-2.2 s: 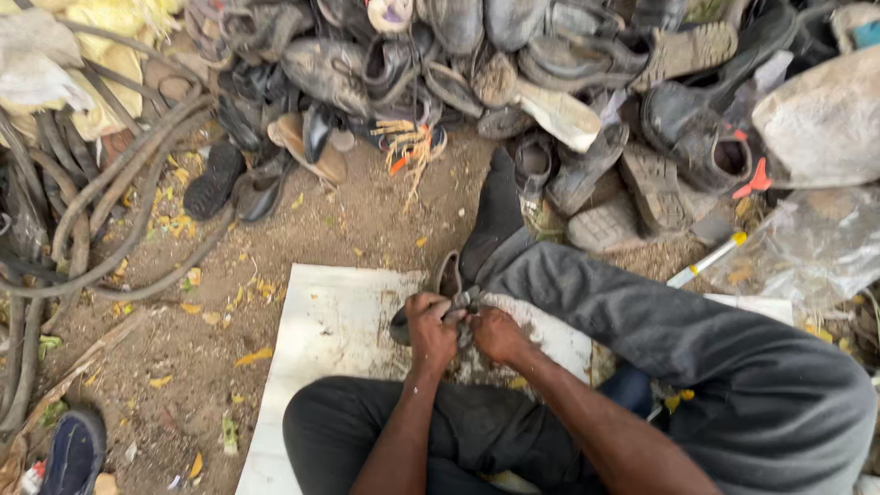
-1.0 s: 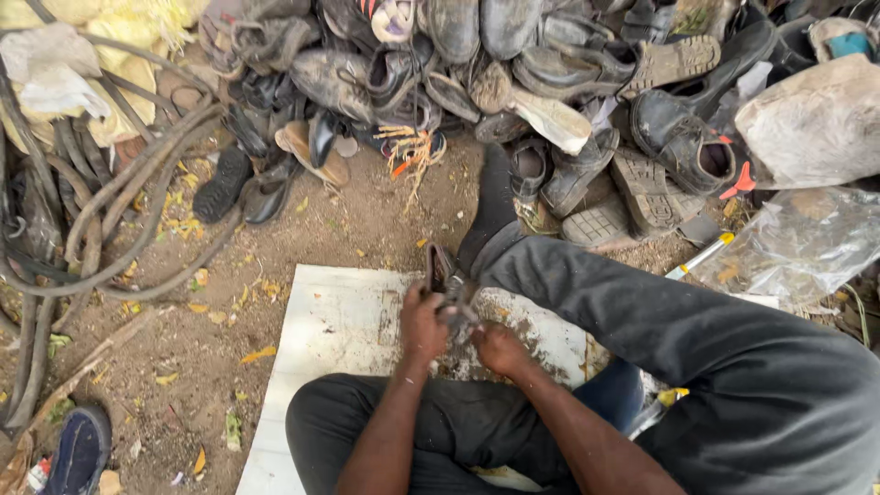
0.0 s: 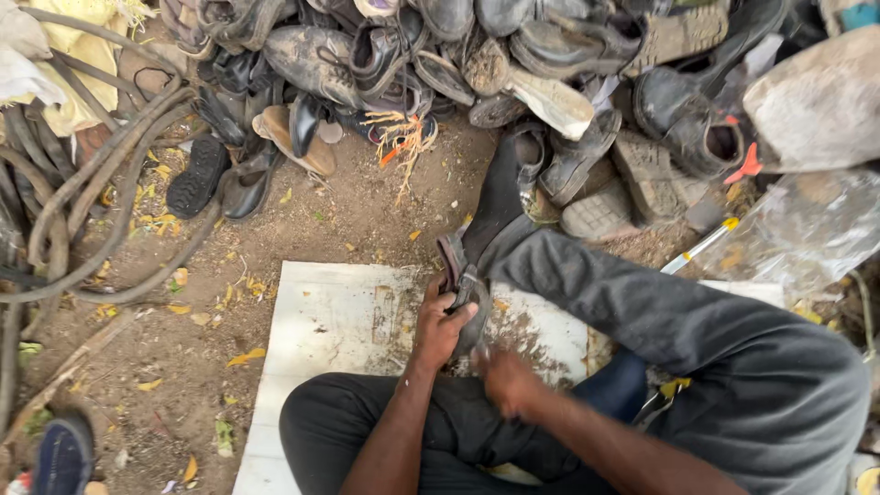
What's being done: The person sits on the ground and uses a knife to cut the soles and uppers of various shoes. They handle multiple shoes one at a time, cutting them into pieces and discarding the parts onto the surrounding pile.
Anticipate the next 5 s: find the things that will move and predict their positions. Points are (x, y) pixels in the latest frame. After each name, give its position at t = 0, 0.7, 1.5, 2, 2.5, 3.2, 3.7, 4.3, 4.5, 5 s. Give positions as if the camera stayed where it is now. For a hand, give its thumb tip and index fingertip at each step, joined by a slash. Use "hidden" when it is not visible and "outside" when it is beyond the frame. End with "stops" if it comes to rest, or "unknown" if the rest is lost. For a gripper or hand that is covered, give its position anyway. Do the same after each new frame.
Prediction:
pink-handled knife: (483, 352) (469, 367) (451, 277) (465, 329) (481, 393) (511, 318) (520, 299) (500, 316) (493, 318) (497, 309)
worn dark shoe upper: (465, 289) (469, 297) (427, 288) (399, 295) (331, 353) hidden hidden hidden hidden hidden
brown shoe sole: hidden hidden (467, 287) (462, 305) (466, 317) (463, 305) (370, 321) hidden hidden hidden
black strap shoe: (528, 151) (528, 151) (528, 151) (528, 151) (528, 151) (528, 151) (528, 151) (527, 134) (521, 138) (399, 278)
left hand: (475, 308)/(472, 296) (460, 302)/(465, 291) (439, 305)/(411, 293) (421, 302)/(400, 296) (351, 348)/(326, 358) (450, 302)/(433, 296) (328, 361)/(336, 355) (539, 178)/(527, 169) (519, 171)/(513, 172) (392, 341)/(385, 328)
right hand: (474, 359)/(482, 379) (457, 386)/(459, 397) (467, 318)/(464, 312) (465, 345)/(468, 335) (491, 401)/(483, 394) (522, 341)/(518, 329) (533, 328)/(529, 301) (506, 329)/(497, 315) (504, 335)/(496, 315) (512, 335)/(508, 312)

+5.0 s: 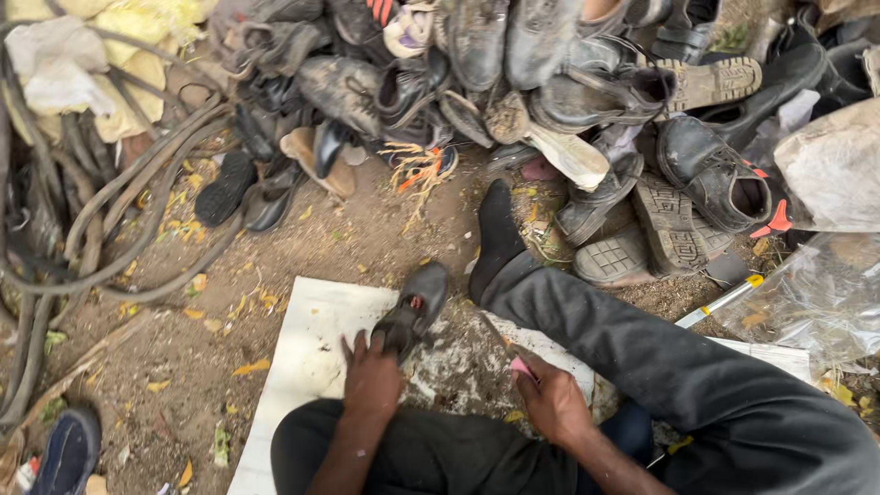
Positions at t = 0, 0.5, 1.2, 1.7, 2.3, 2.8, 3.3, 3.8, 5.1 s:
pink-handled knife: (507, 349) (494, 370) (460, 330) (450, 324) (447, 354) (443, 376) (475, 344) (485, 372) (509, 345)
black strap shoe: (411, 311) (444, 300) (433, 299) (435, 300) (436, 295) (441, 308) (451, 310) (463, 303) (480, 340)
left hand: (400, 369)/(394, 355) (450, 323)/(434, 314) (442, 330)/(423, 331) (439, 325)/(430, 325) (438, 317)/(419, 325) (441, 330)/(425, 334) (469, 330)/(459, 332) (476, 327)/(473, 330) (497, 347)/(491, 342)
right hand: (520, 379)/(518, 354) (508, 394)/(502, 362) (480, 366)/(477, 339) (467, 351)/(460, 348) (452, 363)/(448, 349) (454, 386)/(447, 373) (480, 358)/(474, 354) (492, 396)/(489, 392) (512, 356)/(509, 349)

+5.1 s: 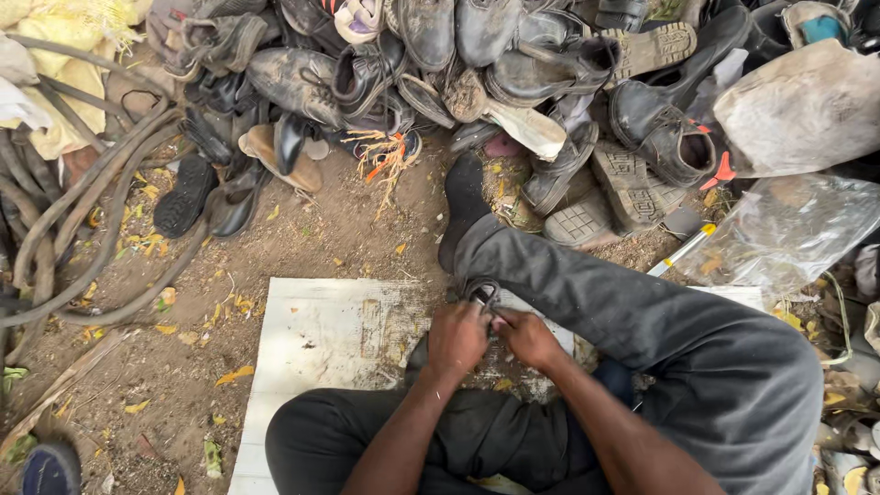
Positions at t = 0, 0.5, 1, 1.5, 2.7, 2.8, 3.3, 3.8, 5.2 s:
pink-handled knife: (494, 318) (478, 343) (459, 342) (463, 382) (479, 366) (483, 368) (491, 395) (497, 354) (507, 340)
black strap shoe: (465, 313) (444, 312) (441, 316) (433, 318) (443, 301) (443, 302) (443, 306) (415, 319) (425, 302)
left hand: (482, 319)/(476, 315) (451, 301)/(448, 299) (437, 305)/(438, 306) (421, 299)/(421, 295) (468, 323)/(464, 320) (465, 321)/(463, 322) (446, 325)/(455, 322) (441, 332)/(431, 331) (453, 321)/(438, 322)
right hand: (497, 328)/(493, 322) (480, 340)/(480, 335) (470, 355)/(471, 349) (467, 392)/(465, 377) (486, 381)/(487, 371) (487, 388)/(489, 380) (491, 408)/(497, 396) (502, 374)/(502, 366) (524, 353)/(523, 342)

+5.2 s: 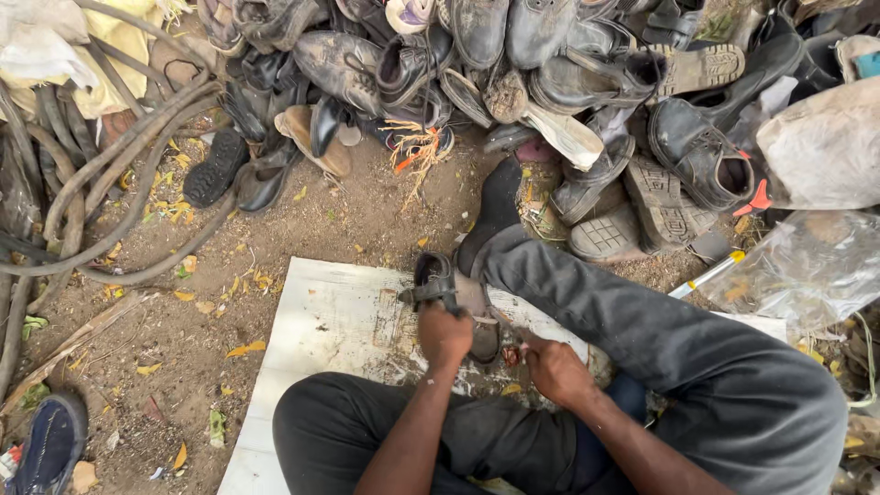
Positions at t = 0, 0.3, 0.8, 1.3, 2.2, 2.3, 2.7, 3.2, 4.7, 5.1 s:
pink-handled knife: (512, 331) (498, 341) (489, 338) (516, 319) (501, 342) (500, 344) (508, 348) (526, 330) (480, 311) (499, 340)
black strap shoe: (433, 286) (415, 287) hidden hidden hidden hidden hidden hidden hidden hidden
dark gray-brown shoe sole: (477, 313) (477, 313) (477, 313) (433, 309) hidden hidden hidden hidden hidden hidden
dusty black lace-up shoe: (657, 203) (657, 203) (657, 203) (657, 203) (644, 187) (576, 191) (414, 280) (410, 284) (446, 294) (446, 295)
left hand: (459, 308)/(443, 307) (440, 320)/(433, 320) (699, 328)/(700, 318) (421, 295)/(423, 304) (632, 220)/(634, 206) (523, 231)/(537, 212) (357, 301)/(360, 304) (415, 306)/(404, 273) (444, 272)/(430, 262) (443, 273)/(429, 263)
right hand: (528, 346)/(527, 335) (525, 363)/(516, 343) (511, 360)/(500, 337) (527, 346)/(525, 319) (507, 355)/(502, 341) (500, 359)/(495, 348) (512, 363)/(510, 346) (538, 362)/(538, 330) (501, 323)/(498, 312) (508, 349)/(509, 352)

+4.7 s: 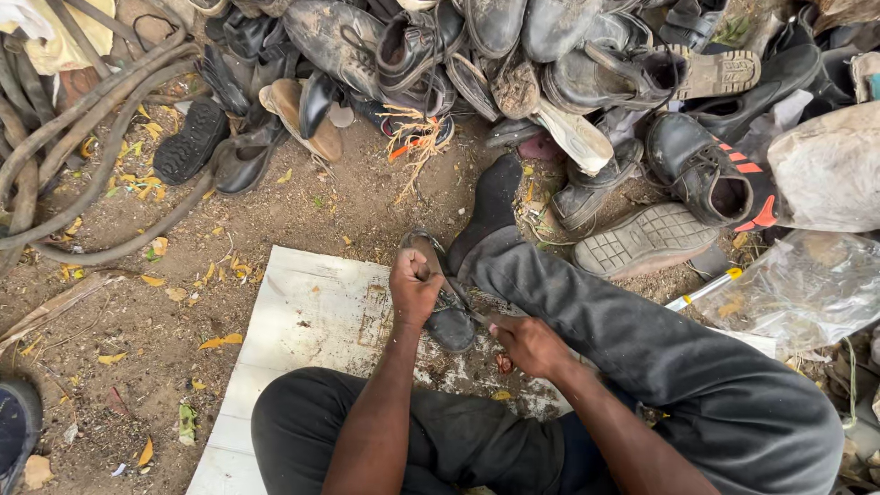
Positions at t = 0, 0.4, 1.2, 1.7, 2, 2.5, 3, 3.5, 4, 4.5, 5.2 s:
pink-handled knife: (474, 315) (492, 345) (495, 378) (459, 380) (457, 355) (495, 316) (488, 322) (478, 306) (474, 312) (456, 326) (457, 329)
dusty black lace-up shoe: (440, 296) (438, 297) (440, 298) (437, 293) (442, 292) (441, 317) (440, 306) (433, 304) (432, 304) (430, 305) (427, 290)
left hand: (439, 272)/(425, 261) (438, 273)/(424, 262) (432, 269)/(421, 258) (429, 267)/(418, 257) (423, 260)/(417, 261) (459, 291)/(433, 298) (452, 285)/(431, 284) (442, 291)/(417, 304) (432, 293)/(415, 300) (432, 287)/(415, 301) (427, 273)/(415, 285)
right hand: (496, 329)/(492, 317) (501, 355)/(501, 358) (496, 409)/(495, 402) (462, 398)/(461, 391) (458, 368)/(460, 360) (497, 321)/(502, 321) (491, 344)/(492, 327) (481, 315)/(481, 305) (477, 321)/(477, 321) (462, 344)/(465, 347) (464, 343)/(464, 339)

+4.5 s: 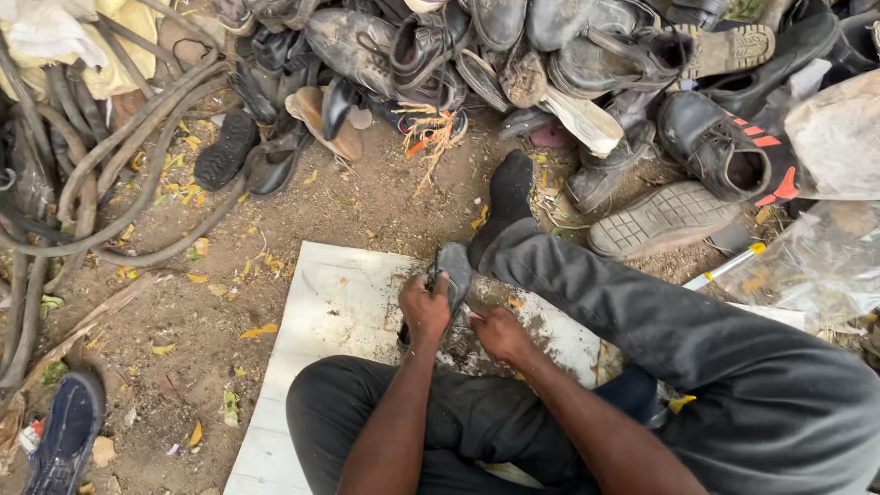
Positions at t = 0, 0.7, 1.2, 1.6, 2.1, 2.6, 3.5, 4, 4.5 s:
pink-handled knife: (472, 312) (472, 315) (475, 316) (471, 314) (472, 351) (481, 342) (496, 326) (491, 356) (478, 338)
dusty black lace-up shoe: (443, 289) (440, 273) (441, 275) (445, 276) (449, 273) (457, 276) (463, 258) (450, 263) (402, 310)
left hand: (447, 275)/(432, 289) (442, 261)/(432, 273) (461, 292)/(436, 300) (461, 291)/(440, 295) (457, 283)/(439, 282) (480, 316)/(465, 310) (495, 289)/(489, 307) (457, 272)/(462, 283) (411, 298)/(383, 300)
right hand: (478, 329)/(481, 332) (479, 327)/(480, 325) (480, 327)/(478, 313) (475, 323)/(472, 315) (476, 349)/(480, 343) (487, 351)/(486, 342) (500, 344)/(504, 348) (483, 357)/(485, 355) (486, 359)/(489, 358)

